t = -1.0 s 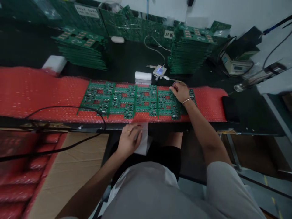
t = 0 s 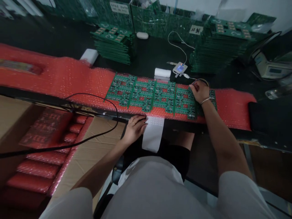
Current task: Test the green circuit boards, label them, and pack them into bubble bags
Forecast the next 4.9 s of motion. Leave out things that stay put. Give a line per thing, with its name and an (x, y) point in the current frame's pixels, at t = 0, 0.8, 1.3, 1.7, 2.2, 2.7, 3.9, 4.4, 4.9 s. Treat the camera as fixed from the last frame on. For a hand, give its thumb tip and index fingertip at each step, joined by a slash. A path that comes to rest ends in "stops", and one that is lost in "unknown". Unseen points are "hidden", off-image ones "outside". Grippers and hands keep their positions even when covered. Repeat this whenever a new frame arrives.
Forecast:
left hand: (146, 124)/(147, 121) (144, 126)/(148, 122) (145, 123)/(147, 122) (145, 123)/(147, 122) (146, 126)/(149, 122) (145, 124)/(146, 125) (183, 95)/(185, 97) (188, 91)/(186, 92) (188, 94)/(190, 93)

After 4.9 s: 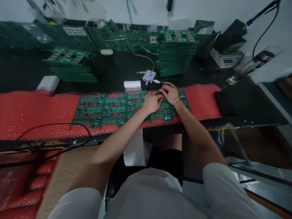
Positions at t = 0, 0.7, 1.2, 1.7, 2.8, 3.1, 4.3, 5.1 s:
white test probe cable: (162, 88) (162, 88) (168, 105) (167, 107) (166, 107) (166, 107) (159, 102) (158, 102)
left hand: (161, 99)/(163, 98) (163, 104)/(163, 101) (159, 102)/(161, 95) (129, 127)/(132, 123) (126, 142)/(127, 141) (125, 141)/(127, 142) (149, 101)/(152, 103) (150, 104)/(157, 104)
right hand: (160, 89)/(161, 92) (159, 87)/(163, 91) (164, 109)/(167, 110) (163, 110)/(166, 110) (163, 110)/(166, 111) (163, 110)/(167, 111) (156, 108)/(158, 108) (156, 108)/(156, 106)

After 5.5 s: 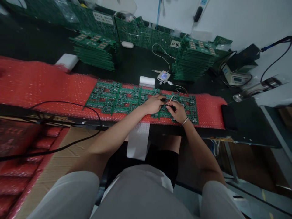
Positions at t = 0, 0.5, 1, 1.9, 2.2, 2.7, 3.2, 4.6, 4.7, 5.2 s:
white test probe cable: (170, 101) (171, 101) (158, 84) (157, 85) (157, 85) (157, 85) (157, 85) (155, 103) stops
left hand: (160, 104)/(166, 105) (161, 105)/(166, 105) (145, 123)/(149, 114) (136, 133)/(139, 130) (133, 133)/(137, 132) (137, 116)/(139, 118) (153, 94)/(153, 94) (136, 127)/(139, 126) (138, 133)/(139, 131) (136, 133)/(138, 134)
right hand: (167, 106)/(166, 105) (168, 105)/(167, 105) (153, 84)/(156, 88) (153, 86)/(156, 89) (153, 86)/(156, 88) (153, 86)/(156, 88) (155, 87)/(155, 89) (151, 105)/(155, 107) stops

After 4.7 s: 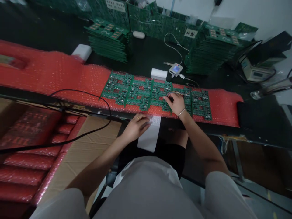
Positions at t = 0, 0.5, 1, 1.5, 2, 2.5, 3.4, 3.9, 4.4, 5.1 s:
white test probe cable: (167, 94) (168, 95) (167, 94) (168, 94) (163, 90) (160, 90) (161, 90) (160, 90) (161, 89) (169, 86)
left hand: (150, 124)/(151, 122) (147, 124)/(149, 126) (161, 108)/(163, 110) (164, 108)/(166, 106) (167, 115)/(167, 109) (155, 115)/(159, 111) (149, 125)/(151, 125) (149, 125)/(151, 126) (154, 89)/(156, 91) (155, 88)/(157, 89)
right hand: (163, 97)/(166, 100) (163, 97)/(167, 100) (164, 96)/(167, 100) (164, 96)/(167, 100) (159, 93)/(158, 94) (158, 94)/(156, 95) (158, 94)/(156, 94) (158, 94)/(156, 94) (157, 94)/(157, 94) (165, 89)/(165, 90)

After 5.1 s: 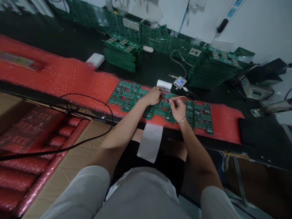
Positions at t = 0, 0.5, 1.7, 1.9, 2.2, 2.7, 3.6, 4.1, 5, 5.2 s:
white test probe cable: (174, 98) (177, 96) (154, 86) (154, 86) (154, 86) (153, 87) (154, 94) (151, 103) stops
left hand: (160, 98)/(161, 99) (164, 109)/(162, 100) (154, 137)/(155, 135) (154, 135)/(155, 134) (153, 135)/(155, 135) (147, 98)/(149, 99) (145, 100)/(151, 100) (146, 100)/(152, 100) (156, 135)/(157, 136) (156, 136)/(157, 137)
right hand: (170, 100)/(169, 101) (173, 97)/(173, 98) (152, 89)/(152, 89) (152, 89)/(152, 89) (152, 89)/(152, 89) (151, 89)/(151, 89) (150, 95)/(152, 98) (147, 106)/(148, 107) stops

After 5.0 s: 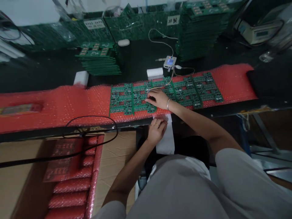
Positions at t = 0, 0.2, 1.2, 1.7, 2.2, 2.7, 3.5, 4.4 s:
white test probe cable: (148, 95) (149, 94) (148, 95) (143, 90) (138, 93) (138, 93) (137, 92) (143, 85)
left hand: (166, 123)/(168, 123) (166, 124)/(168, 124) (148, 109)/(148, 108) (152, 114)/(152, 111) (151, 114)/(153, 110) (152, 115)/(153, 111) (168, 123)/(170, 124) (136, 94)/(137, 95)
right hand: (145, 99)/(148, 100) (145, 99)/(148, 100) (146, 100)/(148, 100) (142, 96)/(141, 97) (139, 99)/(137, 101) (139, 99)/(137, 100) (137, 98)/(138, 99) (141, 91)/(143, 93)

